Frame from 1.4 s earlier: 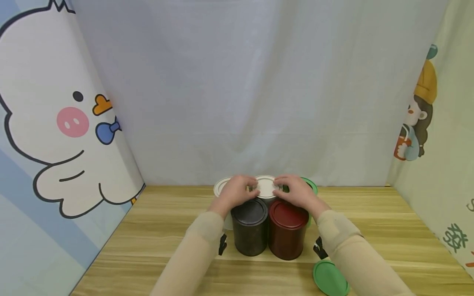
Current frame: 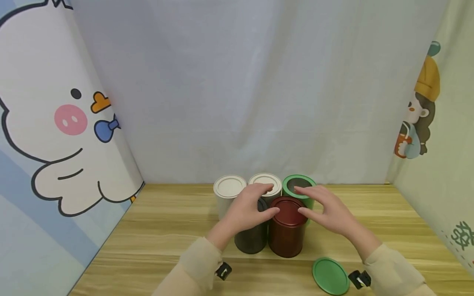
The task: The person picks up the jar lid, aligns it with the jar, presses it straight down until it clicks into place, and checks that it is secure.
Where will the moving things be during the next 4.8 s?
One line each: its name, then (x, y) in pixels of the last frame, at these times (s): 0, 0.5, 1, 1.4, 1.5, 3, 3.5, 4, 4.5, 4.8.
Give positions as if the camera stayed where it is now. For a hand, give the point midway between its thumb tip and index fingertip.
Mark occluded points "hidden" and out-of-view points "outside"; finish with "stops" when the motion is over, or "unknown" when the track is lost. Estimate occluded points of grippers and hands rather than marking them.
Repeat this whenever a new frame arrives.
left hand: (270, 194) (283, 209) (300, 228) (312, 245) (312, 246) (314, 264) (313, 268) (311, 270) (310, 275) (305, 277)
right hand: (290, 197) (300, 211) (312, 226) (319, 241) (320, 246) (328, 265) (327, 267) (324, 268) (320, 268) (319, 269)

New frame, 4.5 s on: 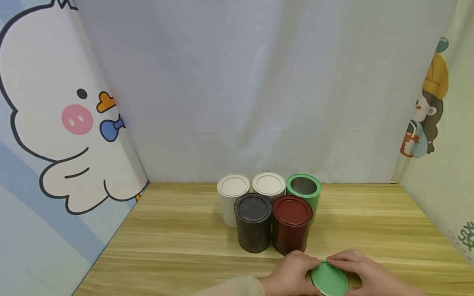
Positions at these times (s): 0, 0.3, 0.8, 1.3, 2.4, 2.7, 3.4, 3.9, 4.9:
green round jar lid: (329, 279) (328, 278) (328, 279) (330, 275) (333, 256) (331, 250) (320, 221) (313, 202) (306, 185)
left hand: (314, 274) (309, 277) (313, 271) (314, 267) (315, 246) (313, 240) (303, 215) (297, 199) (290, 183)
right hand: (324, 268) (323, 268) (323, 269) (325, 266) (330, 251) (329, 245) (317, 219) (311, 202) (304, 184)

